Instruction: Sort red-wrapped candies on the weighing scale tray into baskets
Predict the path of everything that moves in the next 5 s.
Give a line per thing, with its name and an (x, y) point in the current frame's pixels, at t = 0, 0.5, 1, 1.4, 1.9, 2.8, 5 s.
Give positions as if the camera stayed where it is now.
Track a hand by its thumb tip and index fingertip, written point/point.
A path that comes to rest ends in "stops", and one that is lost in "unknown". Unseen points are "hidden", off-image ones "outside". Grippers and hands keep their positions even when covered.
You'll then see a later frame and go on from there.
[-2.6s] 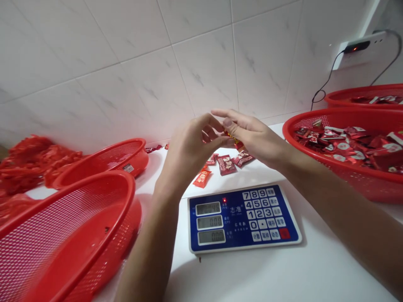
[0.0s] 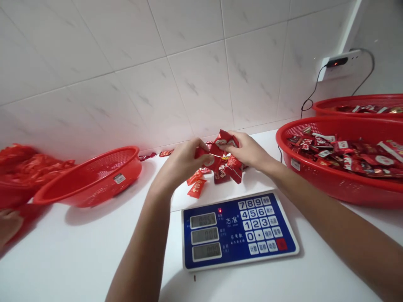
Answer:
handful of red-wrapped candies: (229, 153) (244, 132) (242, 134) (245, 132) (255, 125) (307, 125) hidden
red candy with round white logo: (203, 154) (212, 187) (212, 187) (212, 187) (212, 187) hidden hidden
small pile of red and orange candies: (214, 174) (214, 174) (214, 174) (214, 174) (214, 174) (243, 168) hidden
left hand: (209, 158)/(207, 158) (222, 145)/(216, 147) (232, 149)/(222, 149) (229, 148)/(223, 149) (213, 154)/(201, 138) (249, 171)/(249, 161) (210, 212)/(212, 207)
right hand: (216, 144)/(217, 145) (230, 123)/(230, 124) (225, 125)/(228, 126) (228, 122)/(231, 124) (240, 117)/(240, 118) (302, 130)/(294, 133) (313, 146)/(301, 145)

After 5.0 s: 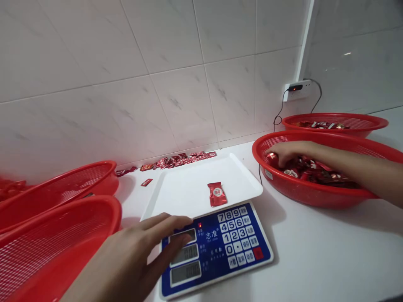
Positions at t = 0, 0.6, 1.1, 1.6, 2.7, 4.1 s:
handful of red-wrapped candies: (275, 158) (204, 148) (218, 144) (208, 150) (209, 154) (203, 156)
left hand: (186, 231)/(191, 224) (199, 153)/(196, 152) (195, 169)/(189, 171) (194, 149)/(194, 150) (206, 156)/(201, 156) (193, 153)/(193, 153)
right hand: (281, 158)/(272, 157) (196, 155)/(198, 141) (212, 156)/(214, 142) (200, 167)/(199, 147) (203, 171)/(204, 156) (198, 140)/(198, 152)

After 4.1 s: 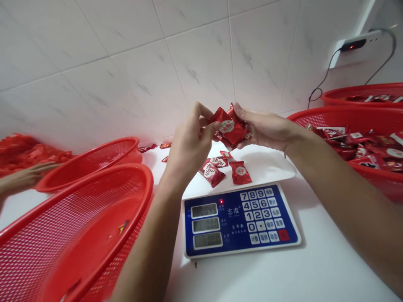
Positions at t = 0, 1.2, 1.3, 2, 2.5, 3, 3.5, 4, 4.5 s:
handful of red-wrapped candies: (229, 128) (232, 131) (233, 131) (231, 134) (240, 121) (238, 120) (238, 120) (249, 112) (244, 117)
small pile of red candies: (222, 169) (222, 169) (222, 169) (222, 169) (222, 169) (222, 169) (222, 169) (234, 165) (237, 164)
left hand: (217, 124)/(217, 122) (222, 133)/(220, 131) (222, 133)/(220, 131) (219, 133)/(218, 132) (194, 158)/(195, 157) (200, 137)/(203, 136) (205, 139)/(206, 138) (244, 174)/(230, 142) (247, 162)/(235, 155)
right hand: (225, 106)/(223, 123) (219, 116)/(220, 127) (219, 115)/(220, 127) (218, 121)/(220, 129) (231, 121)/(233, 117) (229, 120)/(231, 115) (230, 118)/(232, 116) (239, 112)/(241, 107) (236, 117)/(235, 110)

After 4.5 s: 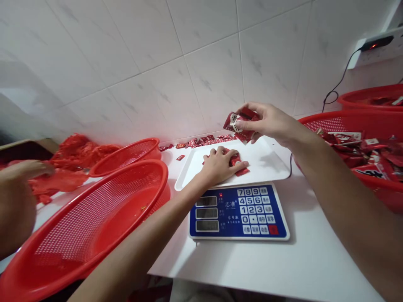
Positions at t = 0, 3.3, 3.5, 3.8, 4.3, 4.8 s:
handful of red-wrapped candies: hidden (325, 120) (265, 123) (224, 133) (246, 136) (246, 138)
right hand: (234, 124)/(233, 118) (315, 130)/(318, 129) (249, 136)/(249, 128) (216, 145)/(212, 138) (230, 142)/(232, 138) (228, 144)/(232, 140)

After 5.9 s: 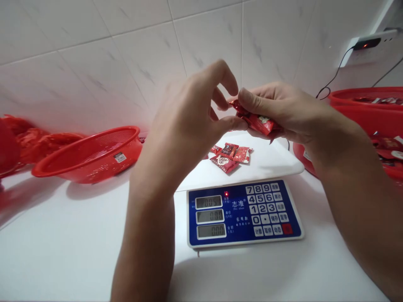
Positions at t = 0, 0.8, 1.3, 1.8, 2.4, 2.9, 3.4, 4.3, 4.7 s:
handful of red-wrapped candies: (257, 120) (253, 134) (252, 124) (238, 119) (246, 111) (239, 114) (235, 121) (234, 148) (234, 148)
left hand: (244, 120)/(244, 104) (210, 148)/(209, 146) (251, 130)/(241, 129) (237, 125)/(234, 127) (234, 123)/(225, 124) (240, 121)/(230, 125) (228, 121)/(228, 130) (219, 125)/(217, 129) (220, 126)/(219, 129)
right hand: (225, 91)/(253, 124) (221, 130)/(225, 119) (216, 104)/(220, 106) (226, 97)/(220, 106) (237, 105)/(229, 88) (230, 105)/(221, 83) (224, 111)/(216, 97) (242, 108)/(236, 99) (239, 111)/(233, 102)

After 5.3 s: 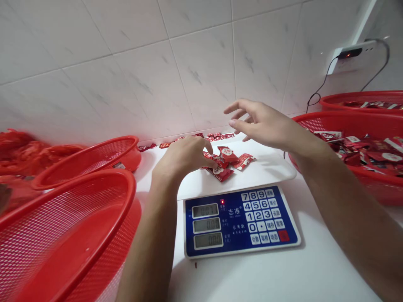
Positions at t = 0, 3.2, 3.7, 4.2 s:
small pile of red candies: (224, 163) (153, 139) hidden hidden
handful of red-wrapped candies: hidden hidden (347, 116) (239, 134)
left hand: (215, 163)/(211, 156) (174, 139)/(172, 145) unknown

